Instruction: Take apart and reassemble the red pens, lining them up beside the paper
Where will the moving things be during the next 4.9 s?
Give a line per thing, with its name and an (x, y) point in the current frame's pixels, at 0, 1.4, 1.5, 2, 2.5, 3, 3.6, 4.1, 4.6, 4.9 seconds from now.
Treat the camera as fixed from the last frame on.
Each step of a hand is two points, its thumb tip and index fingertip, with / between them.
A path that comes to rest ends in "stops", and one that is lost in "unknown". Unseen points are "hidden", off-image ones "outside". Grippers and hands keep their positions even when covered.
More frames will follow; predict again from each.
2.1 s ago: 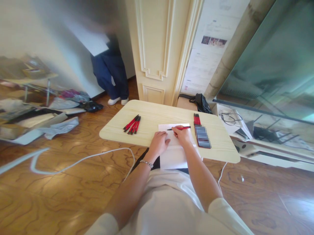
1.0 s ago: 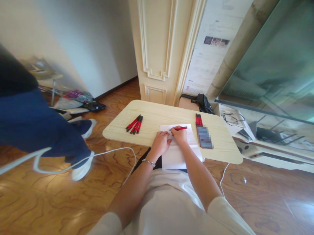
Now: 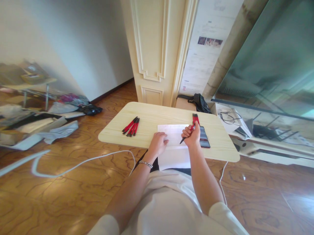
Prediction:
red pen with black tip: (188, 133) (182, 136) (191, 126) (202, 121) (199, 119) stops
red pen (barrel): hidden hidden hidden hidden hidden hidden hidden (140, 125) (153, 126) (171, 137)
black pen tip section: hidden hidden hidden hidden hidden hidden hidden (141, 120) (155, 120) (173, 132)
left hand: (168, 140)/(169, 137) (182, 136)/(183, 137) (180, 137)/(181, 136) (174, 140)/(175, 137) (174, 141)/(174, 138) (174, 142)/(174, 139) (139, 131)/(138, 132) (141, 130)/(137, 132) (153, 134)/(149, 138) (170, 143)/(166, 146)
right hand: (198, 121)/(191, 129) (186, 139)/(185, 138) (194, 131)/(193, 129) (202, 122)/(203, 122) (200, 122)/(201, 122) (200, 122)/(201, 122) (193, 125)/(192, 126) (186, 135)/(185, 136) (186, 138)/(184, 139) (187, 140)/(184, 141)

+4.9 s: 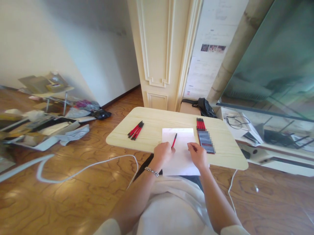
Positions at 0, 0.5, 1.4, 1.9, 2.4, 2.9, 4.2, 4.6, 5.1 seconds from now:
red pen (barrel): (174, 141) (177, 142) (180, 145) (179, 150) (179, 150) (178, 156) stops
black pen tip section: (176, 136) (178, 136) (178, 136) (179, 136) (181, 138) (180, 142) stops
left hand: (173, 147)/(169, 150) (179, 150)/(173, 153) (173, 149)/(173, 151) (181, 146)/(181, 151) (180, 146)/(179, 156) (180, 149)/(182, 156) (180, 149)/(182, 152) stops
right hand: (190, 144)/(187, 146) (186, 147)/(184, 147) (178, 137)/(180, 140) (181, 139)/(177, 140) (181, 137)/(177, 141) (182, 137)/(179, 139) stops

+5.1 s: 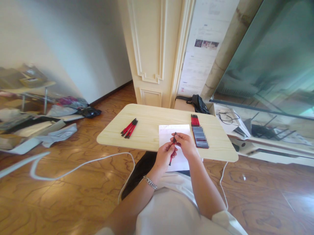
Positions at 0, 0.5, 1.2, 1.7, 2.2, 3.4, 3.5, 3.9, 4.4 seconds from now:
thin pen ink refill: hidden hidden (169, 139) (169, 139) (171, 143) (181, 132) (181, 133) (177, 137) (178, 138)
left hand: (176, 145)/(177, 148) (175, 145)/(176, 147) (170, 146)/(172, 144) (171, 145)/(172, 143) (173, 147)/(174, 145) (176, 147)/(177, 146) (175, 147)/(176, 145) (174, 147)/(176, 146) (175, 145)/(173, 145)
right hand: (176, 136)/(173, 136) (174, 136)/(172, 136) (172, 133)/(174, 133) (173, 133)/(174, 136) (177, 130)/(176, 135) (181, 132)/(179, 134) (181, 131)/(180, 135) (178, 136)/(178, 138) (176, 142)/(172, 144)

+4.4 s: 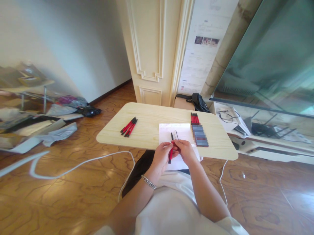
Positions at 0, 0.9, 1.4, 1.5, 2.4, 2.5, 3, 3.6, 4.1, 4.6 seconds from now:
red pen (barrel): (171, 154) (172, 154) (173, 153) (172, 153) (186, 137) (185, 137) (184, 140) (183, 140) (183, 137) (172, 145)
left hand: (174, 144)/(173, 144) (174, 144)/(172, 144) (174, 144)/(175, 144) (174, 144)/(175, 145) (176, 150)/(178, 146) (175, 151)/(177, 147) (172, 152)/(175, 149) (174, 152)/(176, 149) (176, 147)/(178, 145) (174, 142)/(176, 143)
right hand: (175, 141)/(171, 143) (177, 138)/(175, 137) (180, 135)/(179, 137) (180, 135)/(179, 136) (186, 136)/(186, 135) (185, 136)/(185, 135) (186, 136)/(186, 138) (182, 134)/(184, 137) (183, 130)/(183, 135) (181, 134)/(179, 134)

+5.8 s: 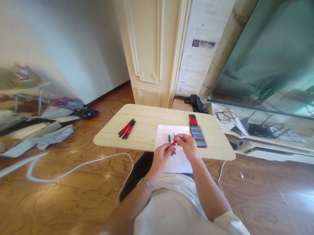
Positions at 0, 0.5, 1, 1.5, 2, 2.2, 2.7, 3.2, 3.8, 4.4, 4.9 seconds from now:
thin pen ink refill: (174, 136) (174, 136) (176, 139) (179, 135) (179, 133) (182, 132) (175, 138) (176, 139) (170, 136) (175, 137) (176, 136)
right hand: (177, 138)/(175, 137) (179, 137)/(176, 136) (176, 136)/(177, 137) (179, 131)/(178, 130) (180, 131)/(179, 129) (183, 130)/(182, 128) (175, 138)/(174, 140) (175, 141)/(175, 143) (175, 137)/(175, 138) (182, 127)/(180, 127) (181, 128)/(180, 127)

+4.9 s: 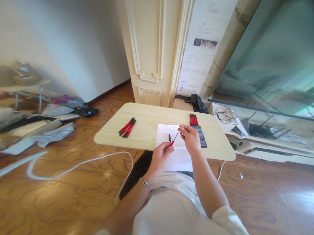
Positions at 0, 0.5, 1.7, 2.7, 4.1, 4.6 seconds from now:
red pen (barrel): (170, 146) (168, 146) (169, 147) (170, 153) stops
black pen tip section: (170, 138) (170, 138) (181, 127) (174, 139) stops
left hand: (173, 147)/(174, 145) (172, 147)/(172, 145) (172, 148)/(173, 146) (172, 148)/(174, 152) stops
right hand: (182, 128)/(180, 127) (175, 136)/(174, 135) (184, 125)/(183, 125) (177, 136)/(174, 136) stops

